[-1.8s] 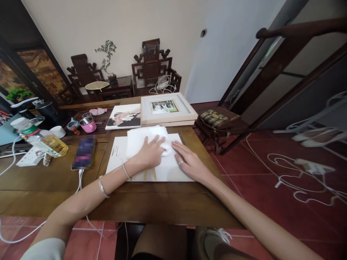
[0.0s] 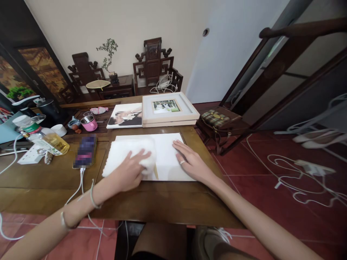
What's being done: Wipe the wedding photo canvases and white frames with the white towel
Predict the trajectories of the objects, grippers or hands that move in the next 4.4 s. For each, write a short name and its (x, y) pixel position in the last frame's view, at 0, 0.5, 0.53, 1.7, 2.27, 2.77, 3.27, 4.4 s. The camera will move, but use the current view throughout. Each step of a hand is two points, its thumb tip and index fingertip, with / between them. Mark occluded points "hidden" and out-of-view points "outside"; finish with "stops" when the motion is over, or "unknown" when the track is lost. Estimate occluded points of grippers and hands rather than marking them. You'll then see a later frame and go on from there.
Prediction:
white towel: (130, 157) (122, 161) (120, 167) (115, 179) (121, 142) (118, 161) (163, 156) (115, 162)
dark wedding photo canvas with white back: (150, 157) (150, 157) (150, 157) (150, 157) (150, 157) (150, 157) hidden (169, 178)
left hand: (136, 173)/(145, 173) (126, 182)/(134, 187) (125, 188)/(132, 195) (114, 202)/(122, 213) (128, 155)/(132, 159) (123, 175)/(127, 184) (175, 179)/(177, 178) (115, 179)/(127, 178)

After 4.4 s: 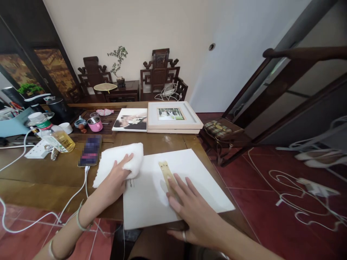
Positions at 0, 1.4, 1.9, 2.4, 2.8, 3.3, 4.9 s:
white towel: (119, 163) (119, 176) stops
dark wedding photo canvas with white back: (171, 183) (191, 145) (135, 170) (125, 167) (121, 162) (114, 152) (126, 133)
left hand: (119, 180)/(130, 180) (122, 194)/(128, 183) unknown
right hand: (170, 233)/(166, 198) (196, 116)/(198, 118) (155, 150)/(154, 150) (145, 134)/(146, 136) (131, 133)/(131, 122) (134, 118)/(129, 117) (132, 128)/(130, 125)

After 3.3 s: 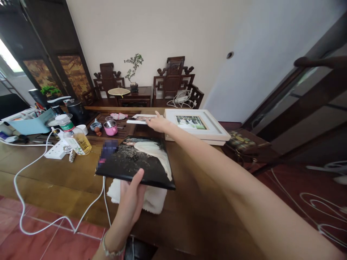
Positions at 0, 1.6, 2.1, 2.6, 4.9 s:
dark wedding photo canvas with white back: (138, 160) (143, 139) (143, 141) (145, 142) (165, 140)
light wedding portrait canvas: (145, 119) (146, 125) (146, 126) (146, 126) (155, 125)
left hand: (142, 168)/(131, 157) (145, 134)/(147, 136) (147, 136)/(148, 138) (147, 137)/(148, 139) (177, 140)/(176, 134)
right hand: (153, 123)/(147, 122) (151, 134)/(148, 130) (151, 138)/(149, 137) (152, 139)/(148, 134) unknown

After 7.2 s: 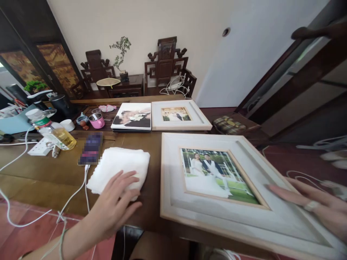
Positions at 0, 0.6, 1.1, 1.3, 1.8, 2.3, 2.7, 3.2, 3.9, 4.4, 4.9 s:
white towel: (119, 170) (121, 168) (115, 119) (133, 149) (131, 149) (131, 142) (128, 156) (127, 137) (127, 164) (130, 138) (132, 169)
white frame with garden wedding photo: (220, 177) (205, 174) (172, 165) (168, 165) (162, 163) stops
left hand: (140, 202)/(142, 195) (129, 184)/(130, 191) (108, 143)/(112, 151) (132, 159)/(135, 165) (137, 159)/(143, 162) (138, 153)/(144, 154) (136, 172)/(143, 173) (137, 146)/(140, 144) (139, 181)/(144, 179) (139, 151)/(143, 150) (143, 187)/(149, 186)
right hand: (263, 181)/(266, 179) (243, 177)/(244, 172) (203, 172)/(203, 157) (198, 171)/(199, 159) (193, 163)/(190, 147) (192, 164)/(183, 156) (190, 168)/(179, 157) (191, 168)/(178, 154) (189, 167)/(178, 153) (187, 164)/(176, 150) (185, 164)/(175, 150)

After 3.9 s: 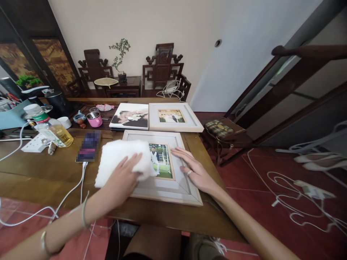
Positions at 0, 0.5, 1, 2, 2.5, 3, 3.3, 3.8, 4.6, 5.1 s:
white towel: (124, 162) (127, 138) (129, 166) (130, 170) (139, 133) (148, 184) (144, 139) (139, 136) (143, 179) (130, 172)
left hand: (135, 177)/(139, 176) (136, 150)/(140, 149) (139, 183)/(144, 183) (142, 190)/(147, 188) (148, 146)/(154, 143) (163, 213)/(168, 201) (154, 152)/(160, 147) (142, 147)/(149, 148) (160, 201)/(162, 195) (141, 193)/(147, 190)
right hand: (180, 166)/(171, 153) (179, 163)/(170, 150) (178, 163)/(169, 150) (174, 160)/(167, 149) (176, 159)/(167, 149) (176, 160)/(166, 149) (177, 162)/(166, 149) stops

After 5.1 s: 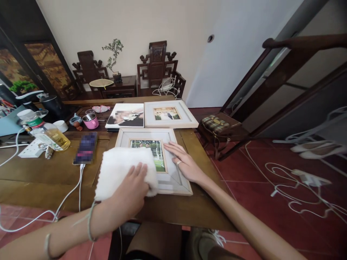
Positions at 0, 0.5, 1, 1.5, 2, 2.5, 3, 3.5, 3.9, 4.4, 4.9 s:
white towel: (126, 172) (115, 137) (107, 168) (119, 136) (117, 179) (124, 134) (126, 180) (135, 134) (140, 170) (145, 141) (152, 164)
left hand: (139, 191)/(145, 188) (118, 149)/(125, 149) (113, 186)/(122, 186) (128, 148)/(132, 147) (130, 196)/(135, 194) (134, 144)/(138, 143) (137, 208)/(143, 200) (143, 149)/(148, 146) (152, 189)/(155, 182) (157, 155)/(160, 150) (167, 183)/(166, 180)

